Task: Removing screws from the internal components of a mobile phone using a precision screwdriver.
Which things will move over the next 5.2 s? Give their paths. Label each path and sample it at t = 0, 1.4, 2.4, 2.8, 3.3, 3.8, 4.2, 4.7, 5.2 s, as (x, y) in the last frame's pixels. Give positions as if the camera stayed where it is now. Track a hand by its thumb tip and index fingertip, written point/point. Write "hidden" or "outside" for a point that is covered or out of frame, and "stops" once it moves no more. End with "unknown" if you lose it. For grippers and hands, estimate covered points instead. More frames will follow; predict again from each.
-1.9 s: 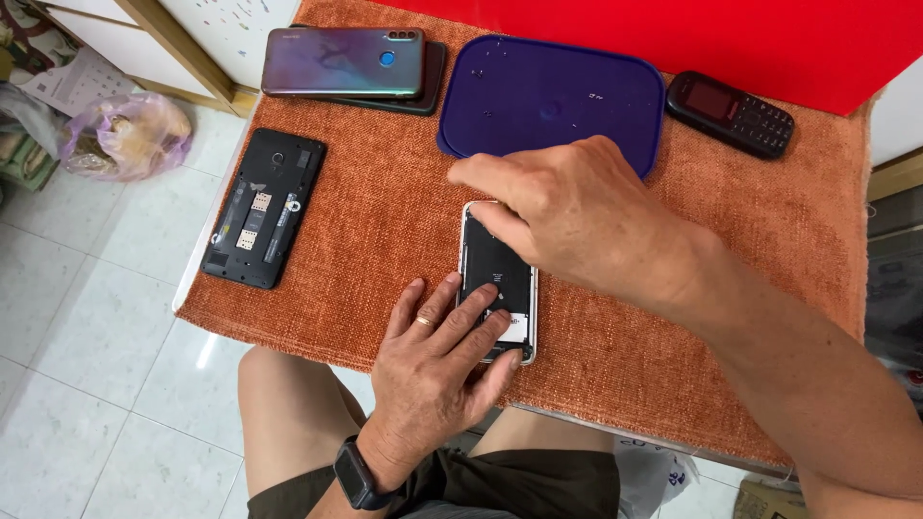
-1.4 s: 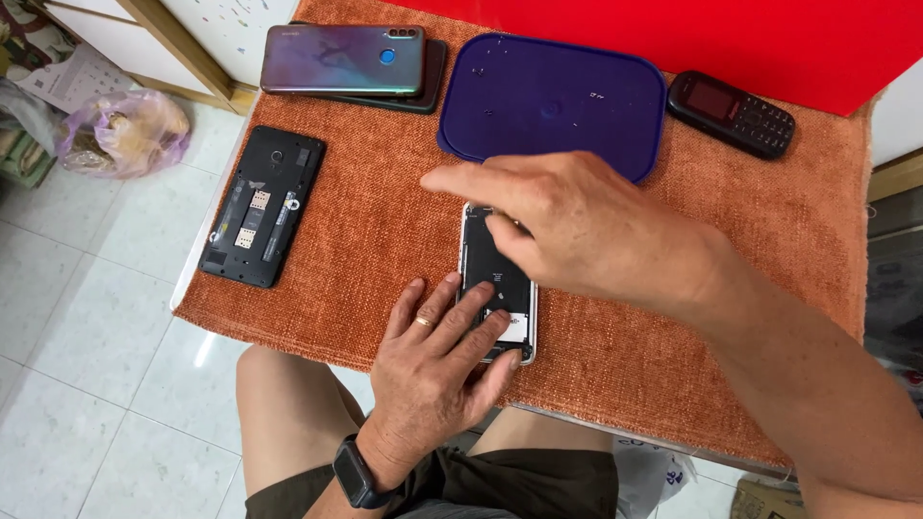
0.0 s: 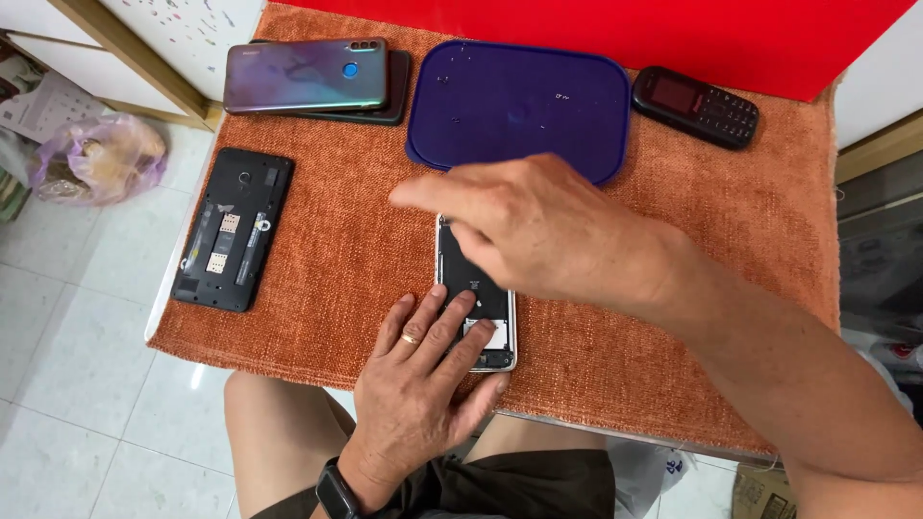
gold precision screwdriver: hidden hidden (474, 213) (480, 208) (479, 203) (481, 199) (481, 198) (480, 215) (492, 207)
right hand: (463, 211)/(399, 191) (450, 200)/(404, 176) (460, 211)/(400, 184) (463, 215)/(404, 180) (451, 204)/(409, 175) (456, 198)/(419, 165) (457, 204)/(417, 166) (465, 224)/(403, 181) (469, 213)/(494, 222)

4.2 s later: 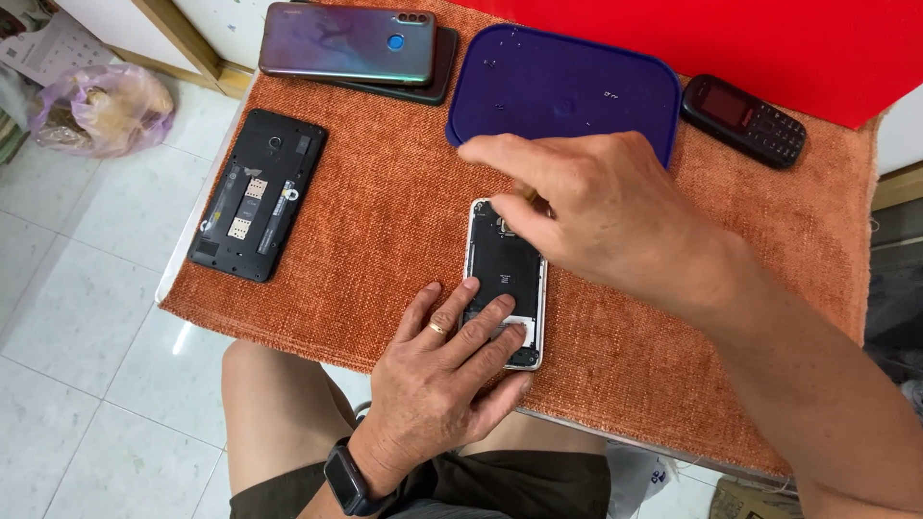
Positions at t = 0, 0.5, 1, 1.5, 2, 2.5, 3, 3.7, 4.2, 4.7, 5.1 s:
gold precision screwdriver: (526, 192) (524, 209) (536, 202) (529, 197) (521, 204) (527, 200) (526, 205) (524, 204) (508, 205) (529, 195) (526, 198)
left hand: (536, 373)/(521, 333) (534, 371)/(521, 333) (535, 371)/(520, 333) (534, 372)/(521, 333) (531, 375)/(516, 340) (524, 377)/(508, 345) stops
right hand: (500, 195)/(466, 151) (506, 217)/(449, 165) (510, 205)/(538, 218) (498, 193)/(461, 137) (505, 201)/(442, 155) (500, 199)/(457, 160) (508, 193)/(454, 156) (512, 196)/(450, 159) (497, 209)/(450, 169) (499, 200)/(462, 158) (498, 208)/(457, 162)

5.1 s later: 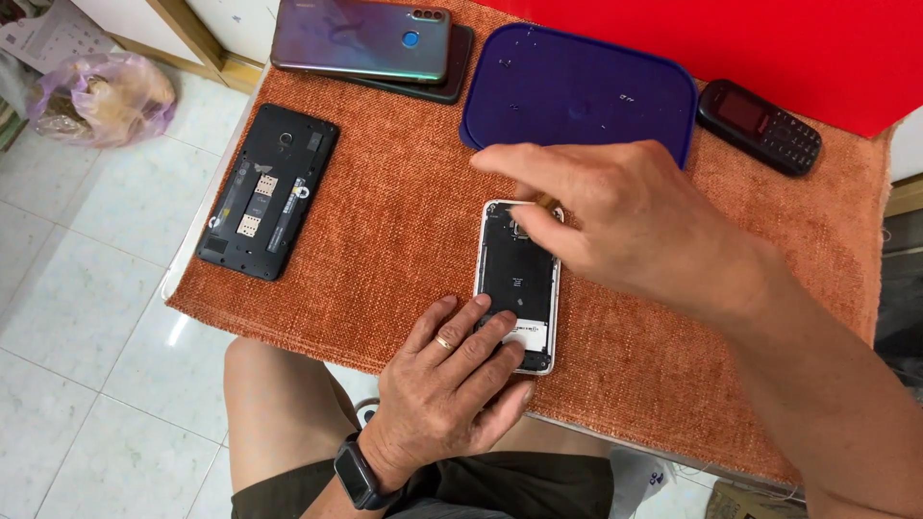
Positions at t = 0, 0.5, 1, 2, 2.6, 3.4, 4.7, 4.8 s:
gold precision screwdriver: (545, 200) (538, 213) (549, 208) (558, 204) (541, 211) (543, 209) (540, 221) (543, 206)
left hand: (535, 380)/(521, 349) (535, 381)/(521, 348) (552, 389)/(535, 342) (547, 380)/(533, 342) (545, 380)/(534, 340) stops
right hand: (516, 210)/(476, 162) (530, 216)/(470, 169) (523, 222)/(504, 162) (519, 200)/(559, 214) (525, 214)/(470, 166) (518, 215)/(476, 179) (523, 225)/(471, 188) (515, 212)/(488, 179)

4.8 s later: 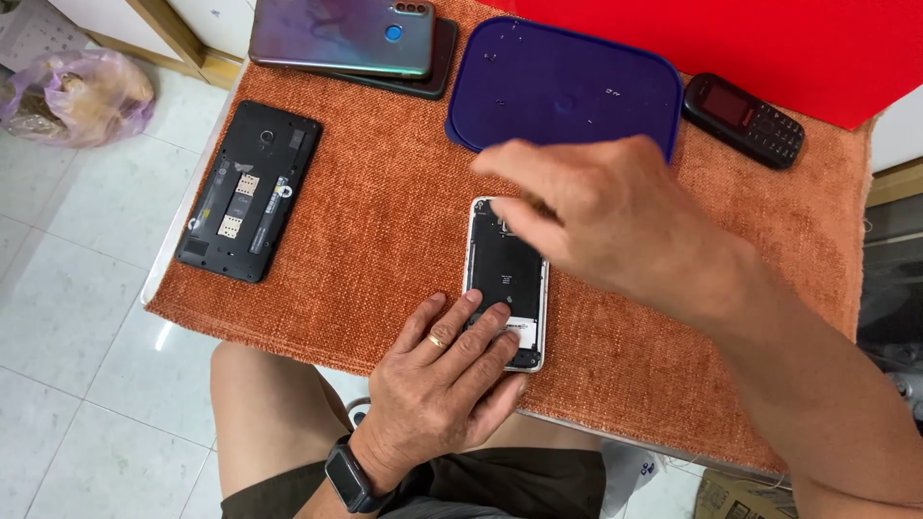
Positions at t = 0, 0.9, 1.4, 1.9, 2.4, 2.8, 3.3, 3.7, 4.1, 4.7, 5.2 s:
right hand: (502, 207)/(475, 174) (505, 220)/(447, 179) (501, 199)/(471, 166) (510, 217)/(452, 172) (500, 204)/(465, 151) (499, 211)/(456, 159) (508, 213)/(453, 172) (514, 218)/(457, 176) (508, 214)/(462, 168) stops

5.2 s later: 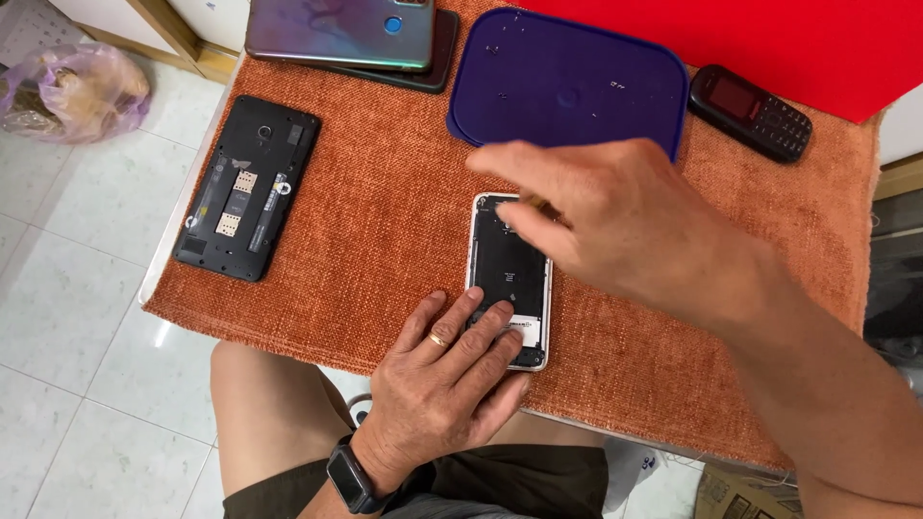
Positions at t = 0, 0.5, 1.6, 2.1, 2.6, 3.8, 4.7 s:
gold precision screwdriver: (535, 200) (538, 206) (679, 65) (643, 73) (662, 66) (555, 233) (554, 233)
right hand: (504, 215)/(466, 163) (515, 215)/(462, 158) (638, 75)/outside (611, 84)/(604, 8) (630, 65)/outside (547, 228)/(552, 178) (546, 233)/(551, 177)

